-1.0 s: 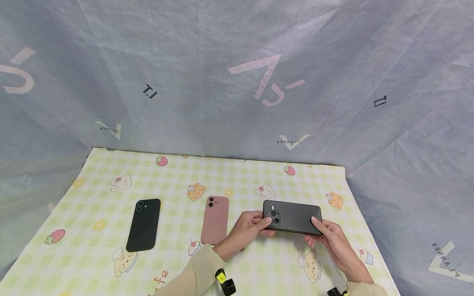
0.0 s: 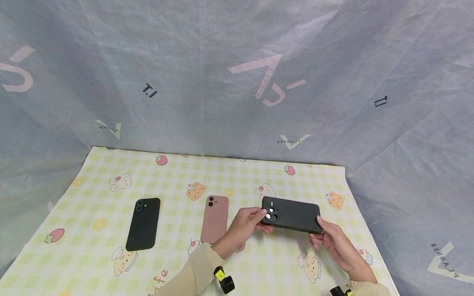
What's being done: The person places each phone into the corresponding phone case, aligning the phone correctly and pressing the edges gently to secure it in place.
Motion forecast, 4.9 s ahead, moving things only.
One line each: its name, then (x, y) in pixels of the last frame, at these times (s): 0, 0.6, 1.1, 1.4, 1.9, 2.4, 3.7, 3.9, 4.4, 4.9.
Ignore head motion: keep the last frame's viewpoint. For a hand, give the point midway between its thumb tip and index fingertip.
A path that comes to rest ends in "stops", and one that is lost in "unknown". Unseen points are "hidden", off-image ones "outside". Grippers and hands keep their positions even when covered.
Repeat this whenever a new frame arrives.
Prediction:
right hand: (314, 223) (313, 227) (312, 230) (311, 231) (311, 233) (310, 230) (310, 230) (309, 229) stops

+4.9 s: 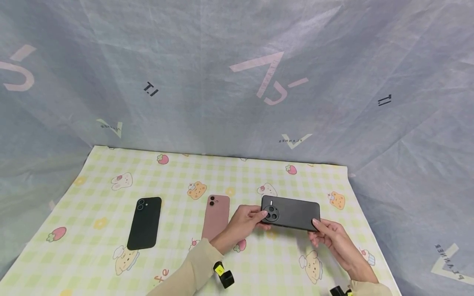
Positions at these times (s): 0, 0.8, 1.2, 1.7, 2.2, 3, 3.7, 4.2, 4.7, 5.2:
black phone with round camera in black case: (290, 213) (291, 213) (290, 212) (290, 211) (291, 212) (291, 210) (292, 210) (292, 210) (295, 217) (297, 222)
right hand: (312, 226) (313, 225) (314, 224) (314, 223) (314, 224) (315, 224) (316, 224) (316, 224) (319, 216) (317, 215)

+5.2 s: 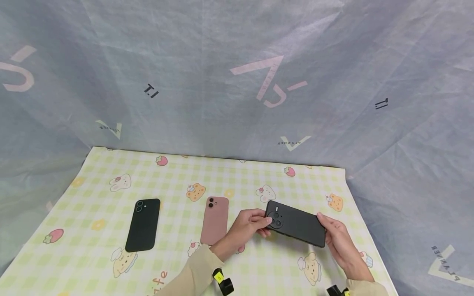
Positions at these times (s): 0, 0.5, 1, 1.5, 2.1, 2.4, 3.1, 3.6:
black phone with round camera in black case: (295, 224) (290, 231) (289, 233) (287, 233) (286, 236) (286, 234) (287, 220) (287, 222)
left hand: (274, 219) (273, 216) (272, 215) (271, 216) (271, 215) (269, 213) (236, 213) (181, 211)
right hand: (316, 217) (308, 220) (309, 222) (307, 224) (306, 231) (307, 233) (303, 229) (301, 234)

